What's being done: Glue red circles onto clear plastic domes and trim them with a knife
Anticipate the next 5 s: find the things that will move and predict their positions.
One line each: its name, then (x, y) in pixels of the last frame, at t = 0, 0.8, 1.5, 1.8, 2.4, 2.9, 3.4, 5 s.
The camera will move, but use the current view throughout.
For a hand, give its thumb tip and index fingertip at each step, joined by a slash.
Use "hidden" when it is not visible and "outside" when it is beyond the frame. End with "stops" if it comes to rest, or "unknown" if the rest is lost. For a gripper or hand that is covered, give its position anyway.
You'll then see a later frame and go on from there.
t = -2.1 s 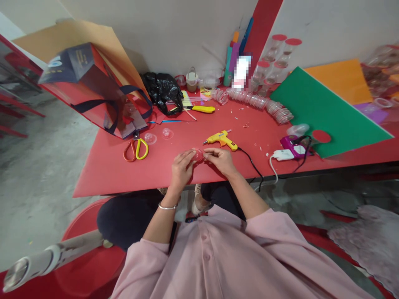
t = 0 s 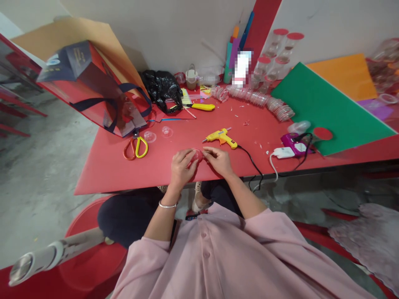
clear plastic dome with red circle: (198, 155) (195, 157) (182, 159) (181, 162) (179, 159) (174, 158) (181, 164) (198, 155)
left hand: (196, 160)/(196, 152) (193, 159)/(185, 143) (167, 155)/(168, 151) (168, 154)/(169, 150) (170, 154)/(172, 152) (163, 153)/(175, 148) (170, 155)/(181, 149) (190, 160)/(185, 147)
right hand: (203, 153)/(202, 148) (203, 150)/(199, 147) (180, 158)/(185, 156) (180, 159)/(184, 157) (177, 162)/(181, 159) (178, 160)/(178, 154) (178, 166)/(176, 156) (201, 150)/(198, 152)

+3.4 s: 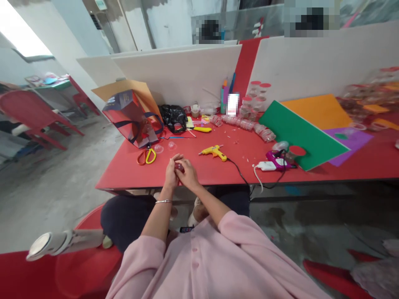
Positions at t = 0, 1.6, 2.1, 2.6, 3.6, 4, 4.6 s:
clear plastic dome with red circle: (179, 167) (193, 162) (187, 167) (193, 165) stops
left hand: (171, 159)/(180, 156) (185, 164)/(183, 155) (181, 161)/(183, 164) (180, 161)/(185, 165) (181, 161)/(185, 167) (185, 163)/(185, 165) (175, 166)/(180, 172)
right hand: (177, 169)/(176, 162) (196, 159)/(193, 160) (191, 158)/(188, 161) (196, 157)/(192, 162) (195, 158)/(195, 158) stops

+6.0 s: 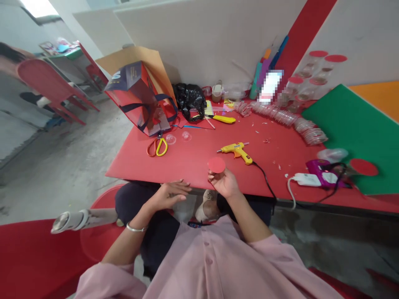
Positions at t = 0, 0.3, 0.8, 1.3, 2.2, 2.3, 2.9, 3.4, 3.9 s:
clear plastic dome with red circle: (216, 166) (216, 165) (216, 167) (217, 166) (209, 168) (204, 169) (202, 162) (198, 167) (195, 167)
left hand: (185, 195)/(190, 192) (190, 160)/(189, 150) (192, 211)/(200, 207) (197, 209)/(205, 196) (196, 169)/(197, 167) (192, 167)/(193, 165) (190, 168)/(192, 166) (191, 167)/(190, 161) (194, 169)/(192, 163)
right hand: (218, 164)/(217, 162) (218, 165)/(217, 163) (217, 165)/(216, 163) (219, 164)/(217, 162) (210, 166)/(213, 159) (202, 171)/(204, 161) (199, 170)/(199, 159) (198, 170)/(196, 158) (197, 171)/(195, 160)

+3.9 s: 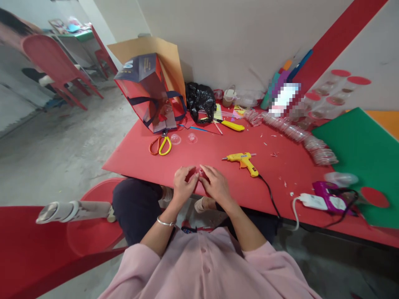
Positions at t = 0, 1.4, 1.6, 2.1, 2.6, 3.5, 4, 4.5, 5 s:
clear plastic dome with red circle: (199, 173) (206, 129) (195, 135) stops
right hand: (201, 177)/(200, 165) (203, 135)/(212, 121) (193, 138)/(201, 125) (193, 138)/(201, 125) (188, 140)/(196, 127) stops

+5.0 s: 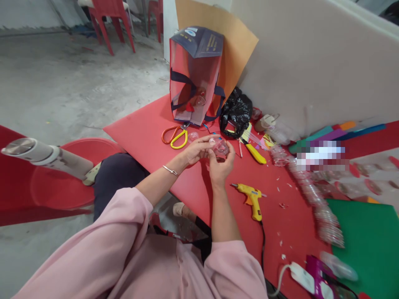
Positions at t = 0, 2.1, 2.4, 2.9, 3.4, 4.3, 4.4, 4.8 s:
clear plastic dome with red circle: (219, 148) (217, 147) (217, 151) (217, 152) (218, 149) (216, 153) (217, 153) (212, 154)
clear plastic dome: (194, 136) (194, 136) (194, 136) (194, 136) (199, 139) (211, 146) stops
right hand: (211, 149)/(226, 142) (211, 150)/(223, 141) (211, 152)/(222, 144) (214, 155)/(222, 145) (216, 157)/(225, 143) (225, 153)/(222, 147) (226, 153)/(225, 146) (209, 152)/(219, 140)

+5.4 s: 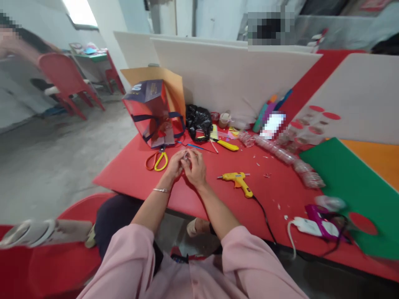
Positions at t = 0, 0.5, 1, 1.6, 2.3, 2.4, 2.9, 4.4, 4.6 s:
clear plastic dome with red circle: (186, 159) (188, 153) (204, 149) (195, 149) (190, 149) (189, 149) (191, 152) hidden (161, 156)
clear plastic dome: (186, 154) (188, 149) (204, 146) (194, 145) (190, 143) (188, 143) (192, 147) hidden (161, 153)
left hand: (186, 152)/(188, 152) (186, 147)/(190, 146) (201, 142)/(205, 146) (190, 142)/(196, 144) unknown
right hand: (183, 161)/(187, 149) (187, 157)/(193, 145) (207, 151)/(211, 144) (208, 148)/(209, 143) (182, 165)/(180, 160) (186, 166)/(183, 163) (188, 167)/(184, 168) (219, 167)/(215, 158) (179, 152)/(176, 153)

